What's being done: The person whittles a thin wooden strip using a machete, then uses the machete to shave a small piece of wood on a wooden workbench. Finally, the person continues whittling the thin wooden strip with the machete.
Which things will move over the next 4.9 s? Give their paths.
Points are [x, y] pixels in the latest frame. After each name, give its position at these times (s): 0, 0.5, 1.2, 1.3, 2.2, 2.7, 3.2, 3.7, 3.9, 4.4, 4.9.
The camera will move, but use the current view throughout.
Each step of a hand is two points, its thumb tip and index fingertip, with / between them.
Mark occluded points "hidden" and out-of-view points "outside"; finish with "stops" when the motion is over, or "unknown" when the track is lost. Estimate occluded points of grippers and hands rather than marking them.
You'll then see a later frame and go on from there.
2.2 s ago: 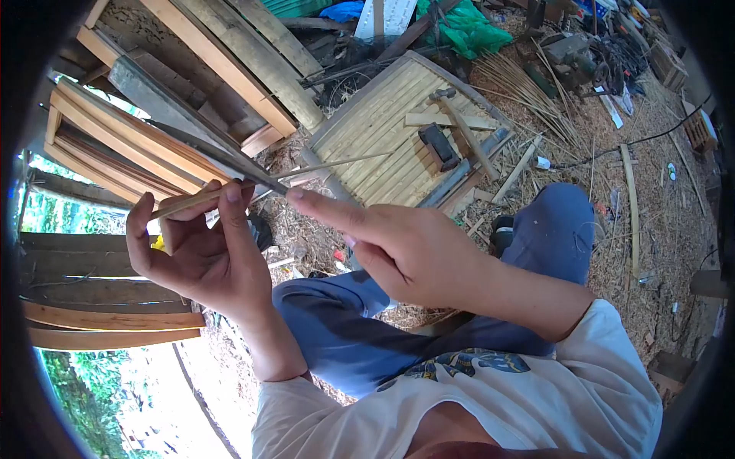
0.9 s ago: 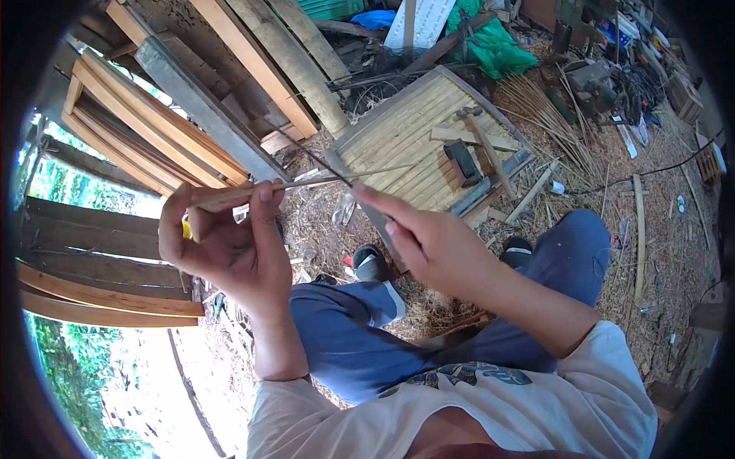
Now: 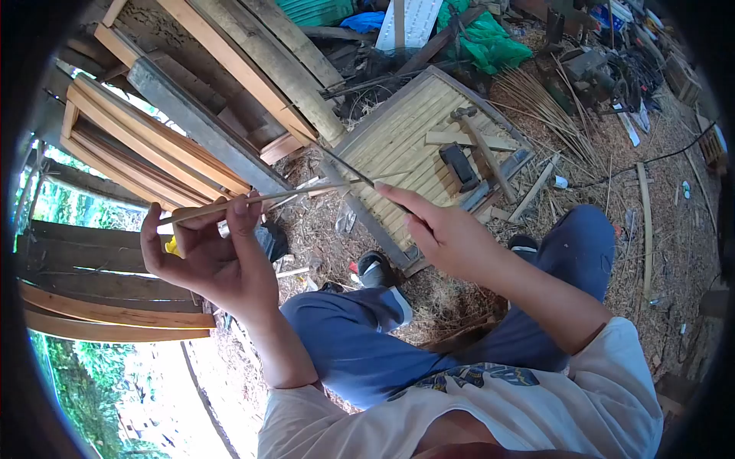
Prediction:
thin wooden strip: [281, 194] [283, 187] [293, 181] [294, 182] [301, 178] [291, 173] [309, 209] [313, 176] [324, 169] [312, 209] [312, 244]
black-handled machete: [370, 182] [387, 183] [377, 194] [399, 191] [432, 187] [435, 190] [445, 199] [451, 201] [457, 202] [448, 211] [455, 217]
left hand: [232, 202]/[149, 206] [225, 196]/[150, 194] [228, 192]/[153, 188] [227, 191]/[152, 186] [221, 187]/[151, 180] [230, 179]/[136, 187] [227, 200]/[130, 198] [264, 159]/[258, 136] [306, 160]/[291, 140] [321, 207]/[306, 183] [303, 239]/[276, 216]
right hand: [414, 229]/[388, 195] [423, 220]/[401, 185] [423, 236]/[398, 201] [433, 231]/[414, 199] [447, 213]/[434, 187] [448, 211]/[438, 185] [459, 217]/[446, 191] [466, 223]/[453, 194] [471, 225]/[459, 196] [464, 244]/[453, 200] [469, 252]/[462, 212]

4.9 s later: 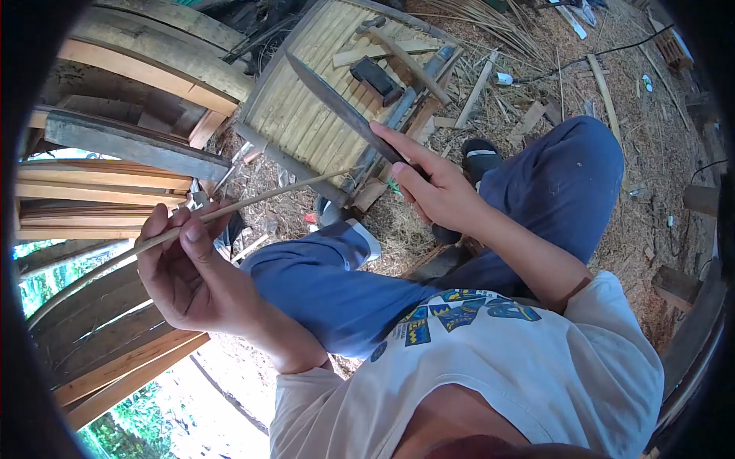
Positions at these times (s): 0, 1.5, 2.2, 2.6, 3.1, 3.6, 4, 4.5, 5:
thin wooden strip: [195, 223] [217, 256] [213, 244] [192, 238] [195, 137] [188, 118] [185, 113] [165, 181] [183, 208]
black-handled machete: [370, 133] [306, 200] [341, 171] [358, 165] [384, 181] [395, 191] [357, 175] [337, 184] [330, 193]
left hand: [181, 222]/[152, 208] [175, 292]/[213, 251] [162, 272]/[198, 244] [152, 264]/[186, 230] [138, 122]/[172, 105] [155, 104]/[177, 96] [159, 101]/[189, 93] [144, 183]/[179, 163] [149, 221]/[183, 192]
right hand: [400, 169]/[377, 124] [384, 250]/[340, 212] [386, 212]/[363, 181] [396, 206]/[376, 172] [390, 217]/[395, 203] [408, 247]/[413, 246] [368, 231]/[380, 222] [359, 244]/[375, 245] [367, 244]/[379, 240]

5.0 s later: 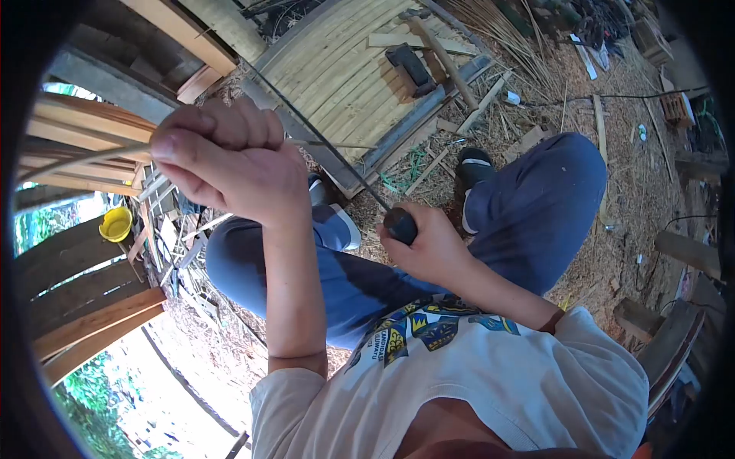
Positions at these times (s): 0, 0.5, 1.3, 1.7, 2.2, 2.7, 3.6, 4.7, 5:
thin wooden strip: [201, 142] [205, 152] [169, 166] [218, 111] [269, 108] [283, 131] [243, 118] [236, 92] [220, 78]
black-handled machete: [350, 170] [389, 170] [397, 173] [487, 22] [495, 7] [474, 15] [452, 20] [459, 49] [461, 50]
slatted wooden workbench: [370, 78] [370, 78] [370, 78] [370, 78] [363, 74] [370, 75] [346, 72] stops
left hand: [148, 150]/[207, 121] [151, 159]/[205, 130] [111, 171]/[149, 149] [227, 100]/[242, 117] [300, 113]/[280, 126] [311, 108]/[299, 118] [253, 81]/[254, 100] [256, 69]/[245, 100] [240, 53]/[231, 81]
right hand: [383, 231]/[393, 229] [406, 234]/[414, 228] [416, 237]/[429, 238] [483, 61]/[496, 72] [486, 24]/[492, 31] [465, 25]/[470, 35] [450, 40]/[457, 50] [454, 81]/[459, 83] [452, 80]/[461, 83]

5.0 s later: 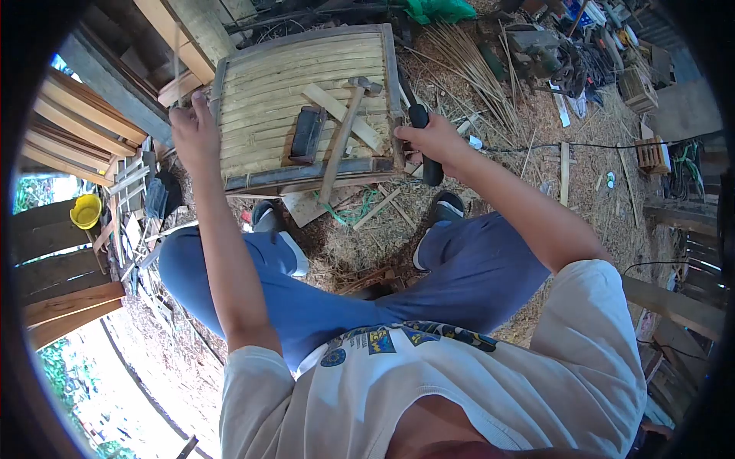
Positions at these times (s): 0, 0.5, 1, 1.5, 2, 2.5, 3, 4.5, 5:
thin wooden strip: [183, 112] [286, 136] [267, 130] [225, 122] [138, 137] [185, 94] [326, 55] [227, 203] [260, 211]
black-handled machete: [413, 101] [400, 72] [355, 64] [325, 74] [331, 58] [466, 78] [505, 140] [403, 206] [368, 188]
wooden-handled hammer: [342, 135] [342, 135] [320, 114] [272, 98] [258, 94] stops
black rectangular block: [307, 134] [307, 134] [294, 117] [243, 115] [231, 95] stops
short flat wooden plank: [345, 116] [345, 116] [345, 116] [304, 123] [312, 132] stops
left hand: [201, 92]/[193, 114] [331, 162]/[283, 144] [299, 142]/[275, 124] [251, 127]/[224, 125] [137, 129]/[152, 136] [159, 82]/[188, 50] [324, 40]/[356, 31] [232, 195]/[265, 196] [259, 206]/[289, 203]
right hand: [398, 133]/[409, 134] [399, 111]/[411, 105] [359, 107]/[369, 104] [332, 115]/[341, 115] [326, 101]/[333, 93] [434, 92]/[430, 98] [485, 159]/[485, 161] [400, 222]/[404, 234] [386, 242]/[398, 248]

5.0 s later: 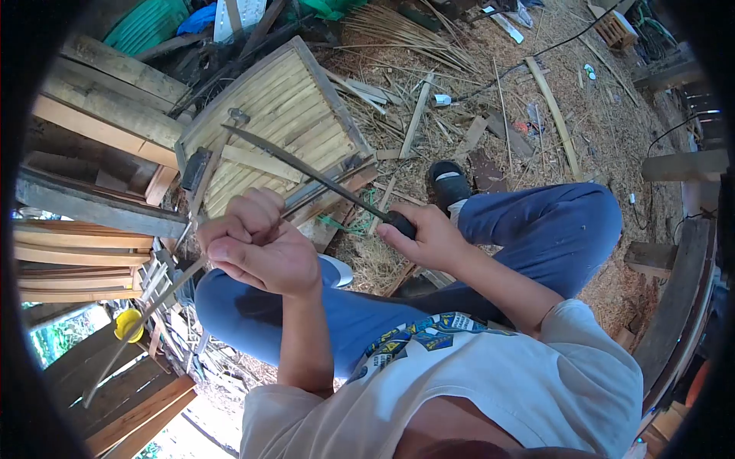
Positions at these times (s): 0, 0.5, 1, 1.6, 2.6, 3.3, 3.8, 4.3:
thin wooden strip: [216, 251] [202, 224] [210, 224] [209, 217] [222, 226] [217, 228] [207, 227] [205, 221]
black-handled machete: [339, 188] [353, 175] [351, 184] [380, 168] [344, 196] [351, 178] [388, 181] [380, 170]
left hand: [207, 248]/[244, 234] [175, 222]/[210, 217] [183, 222]/[221, 218] [177, 232]/[219, 215] [190, 244]/[232, 222] [190, 247]/[231, 218] [183, 240]/[226, 218] [178, 231]/[222, 208]
right hand: [378, 231]/[398, 231] [386, 215]/[404, 222] [390, 225]/[411, 227] [400, 199]/[411, 215] [383, 223]/[399, 225] [393, 215]/[409, 222] [400, 201]/[408, 207] [401, 196]/[412, 210]

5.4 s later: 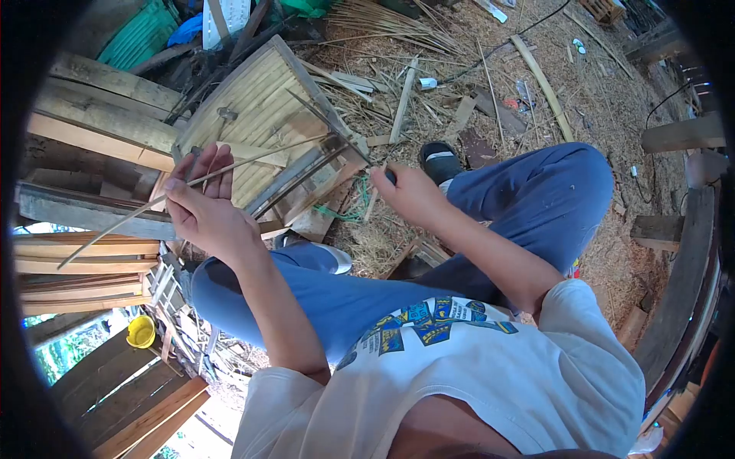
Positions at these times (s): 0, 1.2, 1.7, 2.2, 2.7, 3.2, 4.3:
black-handled machete: [350, 146] [315, 161] [352, 151] [357, 145] [337, 157] [334, 160] [344, 158]
left hand: [166, 183]/[192, 160] [218, 161]/[227, 150] [212, 160]/[223, 150] [212, 161]/[224, 150] [218, 165]/[229, 154] [226, 169]/[236, 155] [219, 167]/[231, 154]
right hand: [371, 172]/[386, 183] [358, 189]/[372, 195] [374, 177]/[388, 184] [382, 169]/[396, 177] [368, 185]/[386, 191] [368, 191]/[386, 199] [375, 189]/[390, 198]

